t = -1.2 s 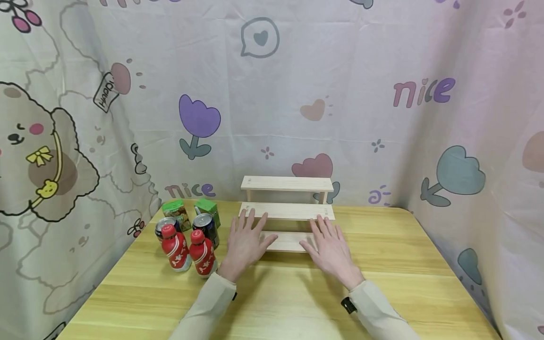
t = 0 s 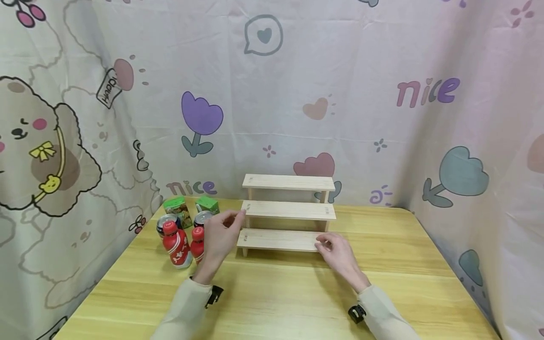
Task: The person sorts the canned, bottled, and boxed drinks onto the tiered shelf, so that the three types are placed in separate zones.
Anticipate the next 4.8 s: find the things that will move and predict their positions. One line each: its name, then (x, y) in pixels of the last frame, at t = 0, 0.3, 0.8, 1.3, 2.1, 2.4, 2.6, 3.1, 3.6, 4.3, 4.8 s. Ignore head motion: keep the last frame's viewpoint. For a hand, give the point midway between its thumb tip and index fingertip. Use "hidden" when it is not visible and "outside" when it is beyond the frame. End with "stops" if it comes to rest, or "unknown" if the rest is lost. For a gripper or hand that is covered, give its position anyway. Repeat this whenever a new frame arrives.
red and white drink bottle: (198, 247) (198, 247) (198, 247) (198, 247) (205, 252) (206, 251) (206, 250) (210, 246) (213, 235) (220, 225) (228, 219)
left hand: (239, 215) (221, 209) (201, 214) (200, 225) (200, 246) (202, 248) (201, 247) (205, 239) (205, 227) (212, 215) (219, 209)
right hand: (311, 244) (315, 246) (316, 246) (316, 247) (316, 247) (316, 247) (316, 247) (316, 247) (317, 247) (323, 245) (323, 244)

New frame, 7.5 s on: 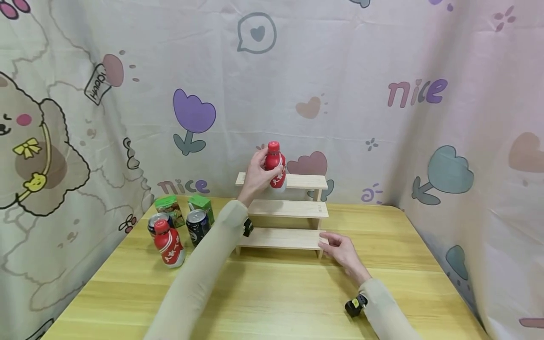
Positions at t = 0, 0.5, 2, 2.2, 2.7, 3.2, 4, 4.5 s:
red and white drink bottle: (276, 167) (282, 162) (295, 159) stops
left hand: (272, 154) (279, 149) (292, 147) (291, 146) (292, 149) (282, 150) (264, 157) (250, 170)

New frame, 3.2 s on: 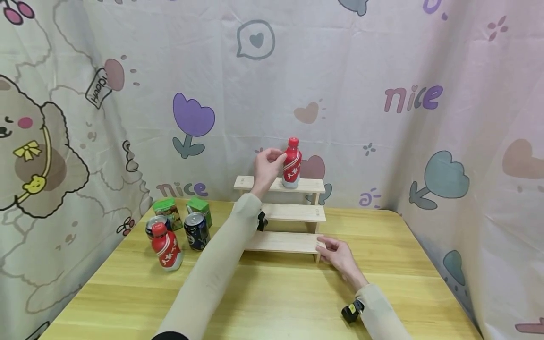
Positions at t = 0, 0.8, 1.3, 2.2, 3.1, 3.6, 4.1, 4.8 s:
left hand: (280, 154) (262, 161) (248, 173) (212, 193) (172, 210) (161, 228) (158, 240) (162, 245)

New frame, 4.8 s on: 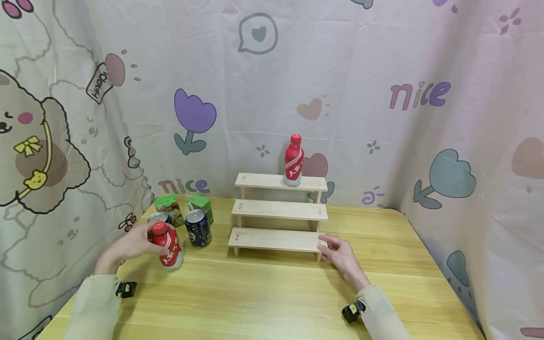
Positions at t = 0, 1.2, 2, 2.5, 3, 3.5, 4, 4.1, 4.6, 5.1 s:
red and white drink bottle: (167, 246) (181, 218) (215, 198) (230, 185) (247, 171) (261, 162) (268, 161) stops
left hand: (163, 242) (175, 204) (210, 187) (225, 175) (242, 162) (257, 152) (265, 150) stops

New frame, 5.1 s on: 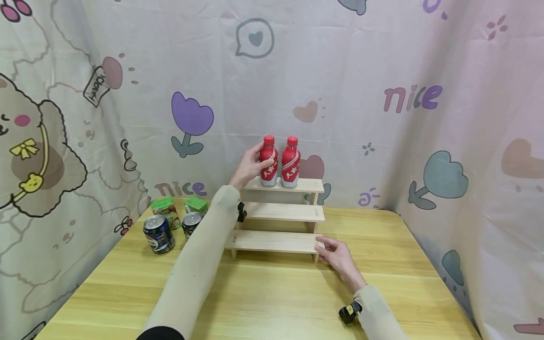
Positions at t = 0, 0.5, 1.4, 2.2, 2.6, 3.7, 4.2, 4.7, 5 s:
dark blue drink can: (191, 225) (191, 225) (191, 225) (191, 225) (191, 225) (191, 225) (200, 232) stops
left hand: (266, 149) (264, 149) (250, 157) (228, 176) (212, 188) (189, 215) (188, 222) stops

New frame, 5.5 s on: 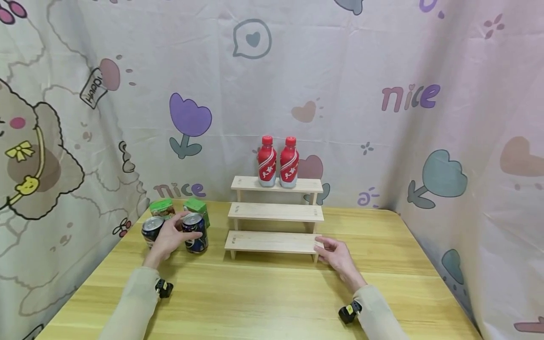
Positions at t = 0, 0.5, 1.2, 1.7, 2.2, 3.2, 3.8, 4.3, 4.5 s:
dark blue drink can: (195, 232) (199, 221) (211, 211) (226, 206) (243, 204) (275, 204) (285, 202) stops
left hand: (188, 223) (191, 211) (204, 200) (220, 195) (239, 195) (272, 198) (282, 196) (281, 190) (281, 189)

